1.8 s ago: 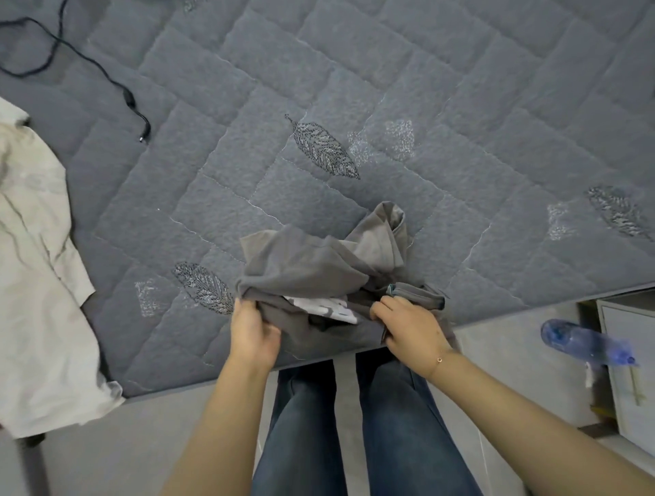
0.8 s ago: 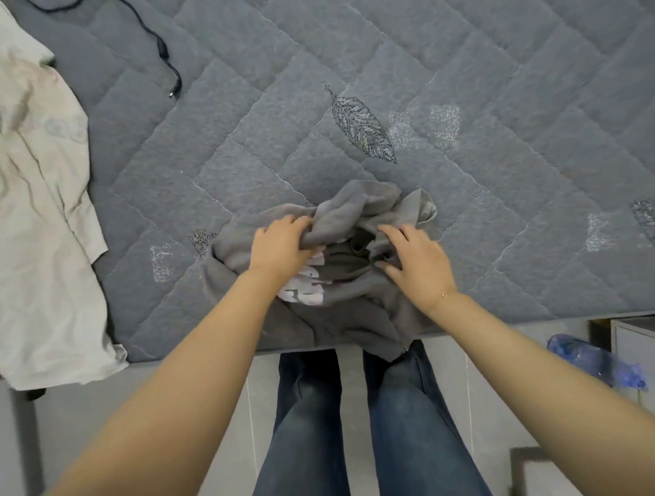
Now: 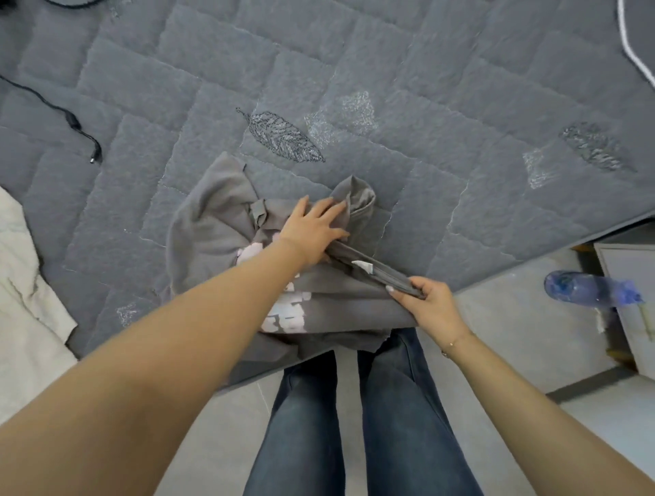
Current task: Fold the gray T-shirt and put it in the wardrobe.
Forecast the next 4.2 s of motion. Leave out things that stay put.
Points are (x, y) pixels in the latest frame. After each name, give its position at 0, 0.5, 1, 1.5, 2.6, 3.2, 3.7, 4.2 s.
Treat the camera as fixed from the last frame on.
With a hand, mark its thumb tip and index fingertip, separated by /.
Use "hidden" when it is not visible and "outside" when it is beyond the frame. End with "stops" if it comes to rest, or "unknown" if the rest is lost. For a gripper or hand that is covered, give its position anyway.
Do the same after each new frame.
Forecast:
gray printed T-shirt: (287, 286) (354, 274) (401, 275) outside (491, 49) (386, 176) (413, 157) (398, 163)
left hand: (330, 251)/(348, 227) (382, 182)/(398, 148) (484, 148)/(475, 159) unknown
right hand: (387, 289)/(388, 294) (488, 267)/(495, 262) (513, 293)/(518, 288) unknown

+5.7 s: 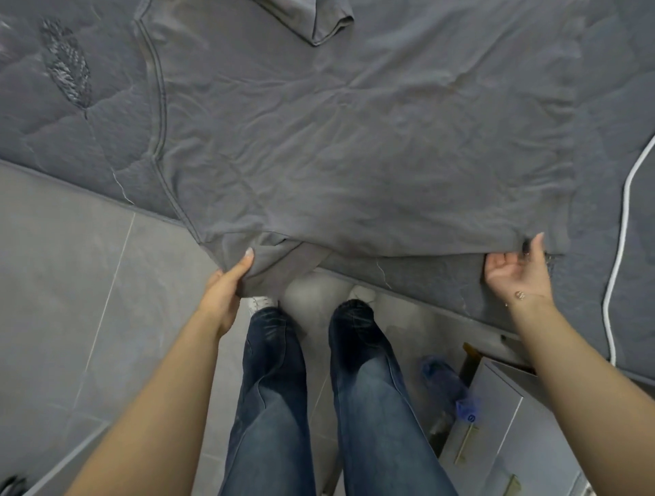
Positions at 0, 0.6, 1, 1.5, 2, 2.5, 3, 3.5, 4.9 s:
gray printed T-shirt: (358, 118) (394, 69) (377, 51) (358, 42) (337, 28) (347, 7) (353, 28) stops
left hand: (252, 250)/(256, 253) (209, 185)/(228, 186) (211, 65)/(218, 64) (175, 165)/(169, 168) (189, 106)/(177, 83) (224, 9)/(217, 8) (213, 69)/(198, 54) (163, 117)/(164, 125) (218, 67)/(208, 73)
right hand: (535, 225)/(513, 227) (588, 193)/(585, 188) (582, 119)/(564, 121) (299, 144)/(305, 156) (298, 129)/(303, 124) (312, 99)/(311, 82) (308, 126)/(325, 103) (310, 147)/(328, 144) (315, 86)/(330, 89)

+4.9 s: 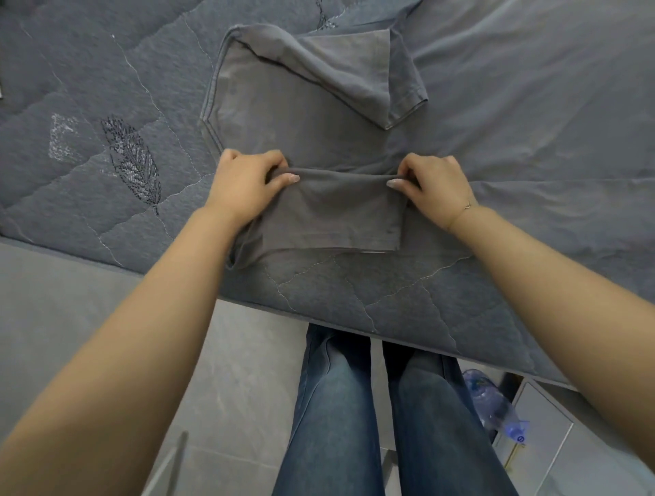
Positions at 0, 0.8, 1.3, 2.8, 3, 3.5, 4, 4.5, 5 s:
gray printed T-shirt: (435, 128) (461, 140) (479, 125) (466, 128) (447, 129) (477, 138) (476, 155) (439, 159) (439, 134)
left hand: (295, 169)/(282, 172) (456, 224)/(459, 183) (469, 190)/(453, 175) (473, 31)/outside (453, 17)/outside (395, 74)/(433, 62) (409, 121)/(423, 98) (328, 103)/(311, 104) (292, 80)/(293, 82)
right hand: (391, 176)/(403, 174) (519, 217)/(531, 182) (626, 191)/(634, 176) (632, 44)/(618, 12) (611, 9)/outside outside (646, 165)/(636, 146) (418, 175)/(412, 161) (358, 131)/(361, 133)

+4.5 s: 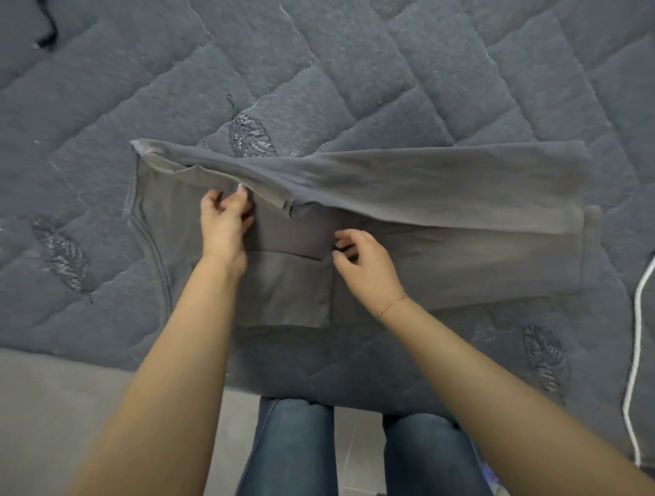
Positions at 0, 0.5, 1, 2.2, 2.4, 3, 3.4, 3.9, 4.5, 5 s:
gray printed T-shirt: (363, 230) (339, 227) (334, 230) (348, 238) (349, 239) (358, 238) (365, 241) (370, 244) (382, 246) (378, 248)
left hand: (244, 191)/(232, 189) (198, 182)/(199, 183) (189, 260)/(145, 220) (175, 233)/(176, 233) (166, 235)/(164, 235) (211, 213)/(207, 218) (220, 254)/(215, 266) (284, 241)/(289, 246) (275, 261)/(283, 272) (277, 269)/(237, 277)
right hand: (337, 253)/(333, 237) (268, 222)/(272, 223) (270, 285)/(256, 285) (276, 226)/(290, 226) (305, 194)/(304, 208) (398, 192)/(398, 194) (451, 223)/(457, 219) (499, 196)/(478, 196) (565, 214)/(577, 220) (549, 238)/(600, 236)

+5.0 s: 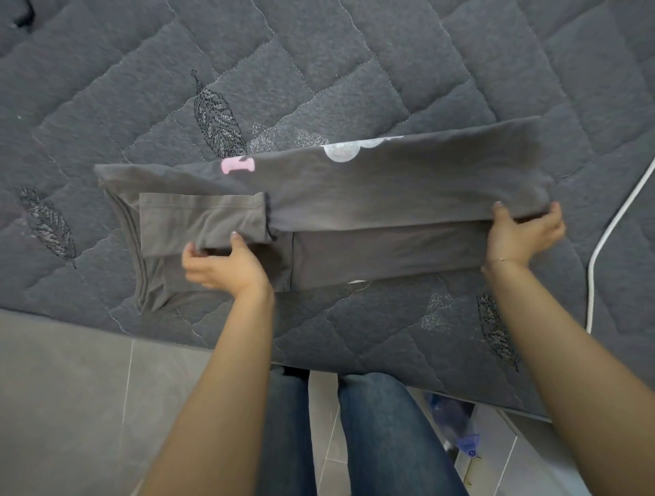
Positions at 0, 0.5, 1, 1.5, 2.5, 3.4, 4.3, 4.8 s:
gray printed T-shirt: (333, 215) (334, 214) (343, 216) (355, 219) (363, 235) (222, 226) (184, 227) (230, 213)
left hand: (237, 234)/(200, 242) (329, 189)/(321, 154) (371, 218)/(389, 181) (398, 241)/(399, 199) (452, 149)/(458, 134) (135, 176)/(132, 172) (72, 68)/(95, 89) (148, 275)/(136, 290)
right hand: (498, 206)/(549, 204) (387, 171)/(392, 134) (478, 235)/(482, 186) (503, 246)/(503, 210) (483, 257)/(488, 263) (173, 309)/(160, 262) (275, 158)/(271, 163) (256, 321)/(262, 321)

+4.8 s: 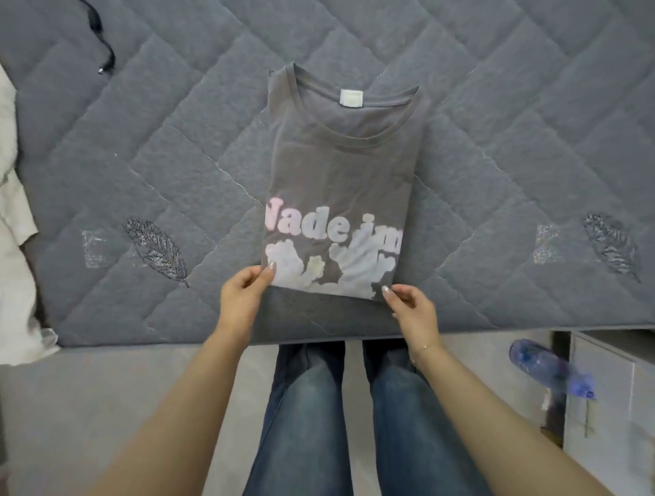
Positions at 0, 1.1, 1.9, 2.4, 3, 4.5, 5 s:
gray printed T-shirt: (340, 189) (334, 206) (337, 194) (344, 206) hidden hidden hidden
left hand: (276, 267)/(272, 281) (275, 112)/(269, 125) (294, 168)/(285, 176) (310, 207)/(298, 198) unknown
right hand: (383, 290)/(386, 289) (405, 120)/(411, 119) (389, 188)/(397, 178) (377, 192)/(380, 173) unknown

